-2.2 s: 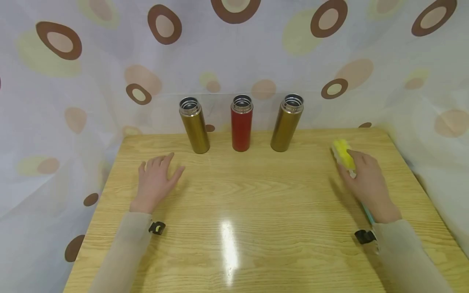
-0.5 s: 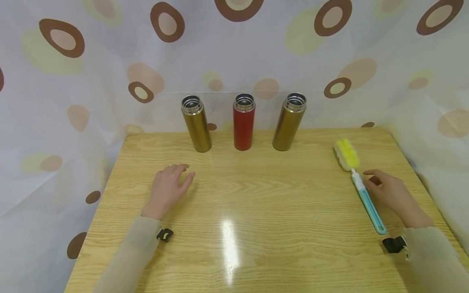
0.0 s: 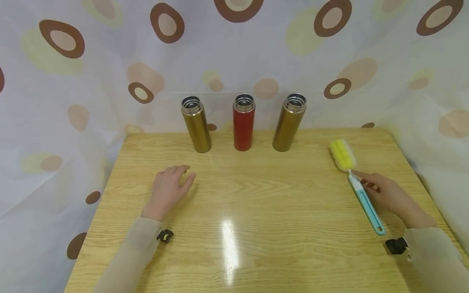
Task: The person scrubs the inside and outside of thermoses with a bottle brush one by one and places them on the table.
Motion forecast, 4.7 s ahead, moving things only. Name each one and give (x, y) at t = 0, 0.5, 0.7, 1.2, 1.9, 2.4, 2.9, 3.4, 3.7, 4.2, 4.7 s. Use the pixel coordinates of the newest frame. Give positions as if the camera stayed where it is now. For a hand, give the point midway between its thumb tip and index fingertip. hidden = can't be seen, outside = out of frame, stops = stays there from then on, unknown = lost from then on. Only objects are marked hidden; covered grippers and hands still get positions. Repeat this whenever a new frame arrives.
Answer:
bottle brush with yellow sponge and teal handle: (358, 186) (356, 186) (355, 186) (351, 187) (360, 178) (374, 167) (382, 162) (377, 163) (373, 162) (372, 156) (362, 155)
left hand: (199, 171) (201, 172) (200, 173) (200, 173) (201, 173) (201, 174) (202, 174) (202, 174) (203, 174) (203, 170) (202, 161)
right hand: (358, 178) (352, 183) (351, 185) (351, 186) (359, 177) (368, 164) (368, 161) (365, 161) (363, 161) (364, 157) (358, 155)

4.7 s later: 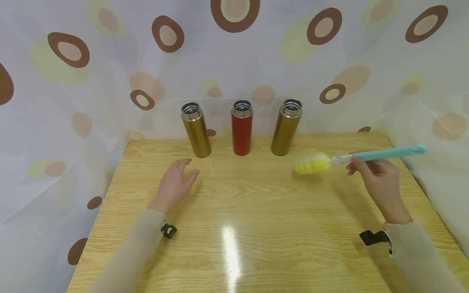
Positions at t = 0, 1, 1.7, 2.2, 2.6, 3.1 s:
bottle brush with yellow sponge and teal handle: (355, 157) (345, 155) (344, 154) (344, 154) (343, 153) (336, 154)
gold thermos: (196, 130) (196, 130) (197, 130) (197, 130) (199, 136) (209, 148)
left hand: (202, 165) (201, 135) (204, 128) (206, 128) (208, 133) (218, 145)
right hand: (353, 158) (345, 153) (344, 153) (344, 152) (342, 152) (337, 153)

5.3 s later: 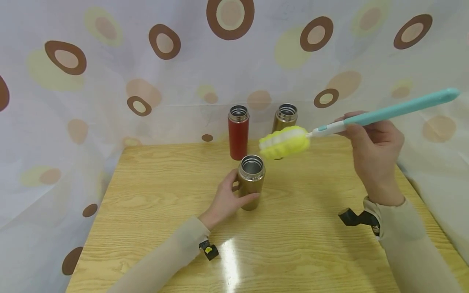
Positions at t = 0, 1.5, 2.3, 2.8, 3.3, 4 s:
bottle brush with yellow sponge and teal handle: (349, 123) (292, 122) (272, 128) (282, 127) (287, 129) (286, 135)
gold thermos: (251, 183) (251, 185) (251, 186) (248, 182) (244, 176) (244, 175)
right hand: (346, 121) (291, 123) (272, 132) (280, 131) (284, 132) (285, 137)

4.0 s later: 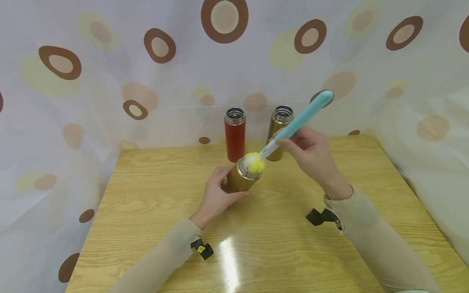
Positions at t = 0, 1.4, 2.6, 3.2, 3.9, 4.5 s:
bottle brush with yellow sponge and teal handle: (282, 136) (273, 140) (260, 151) (264, 148) (264, 147) (256, 155)
gold thermos: (241, 177) (236, 172) stops
left hand: (250, 177) (240, 175) (243, 170) stops
right hand: (280, 139) (297, 121) (279, 138) (283, 134) (285, 131) (275, 141)

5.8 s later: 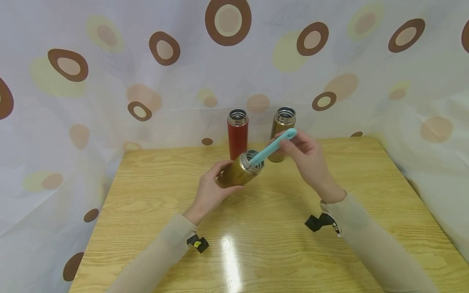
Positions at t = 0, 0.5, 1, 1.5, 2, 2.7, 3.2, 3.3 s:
bottle brush with yellow sponge and teal handle: (260, 157) (267, 151) (259, 157) (268, 149) (260, 159) (264, 154) (265, 154) (269, 150)
right hand: (282, 140) (293, 133) (281, 141) (292, 133) (281, 142) (288, 137) (289, 136) (294, 132)

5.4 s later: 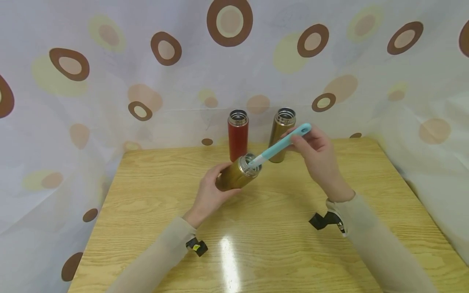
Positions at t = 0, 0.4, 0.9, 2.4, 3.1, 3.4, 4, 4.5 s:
bottle brush with yellow sponge and teal handle: (268, 154) (265, 157) (265, 158) (272, 155) (269, 160) (275, 155) (262, 165) (275, 154)
right hand: (292, 137) (287, 142) (288, 141) (297, 139) (294, 143) (302, 137) (279, 155) (299, 139)

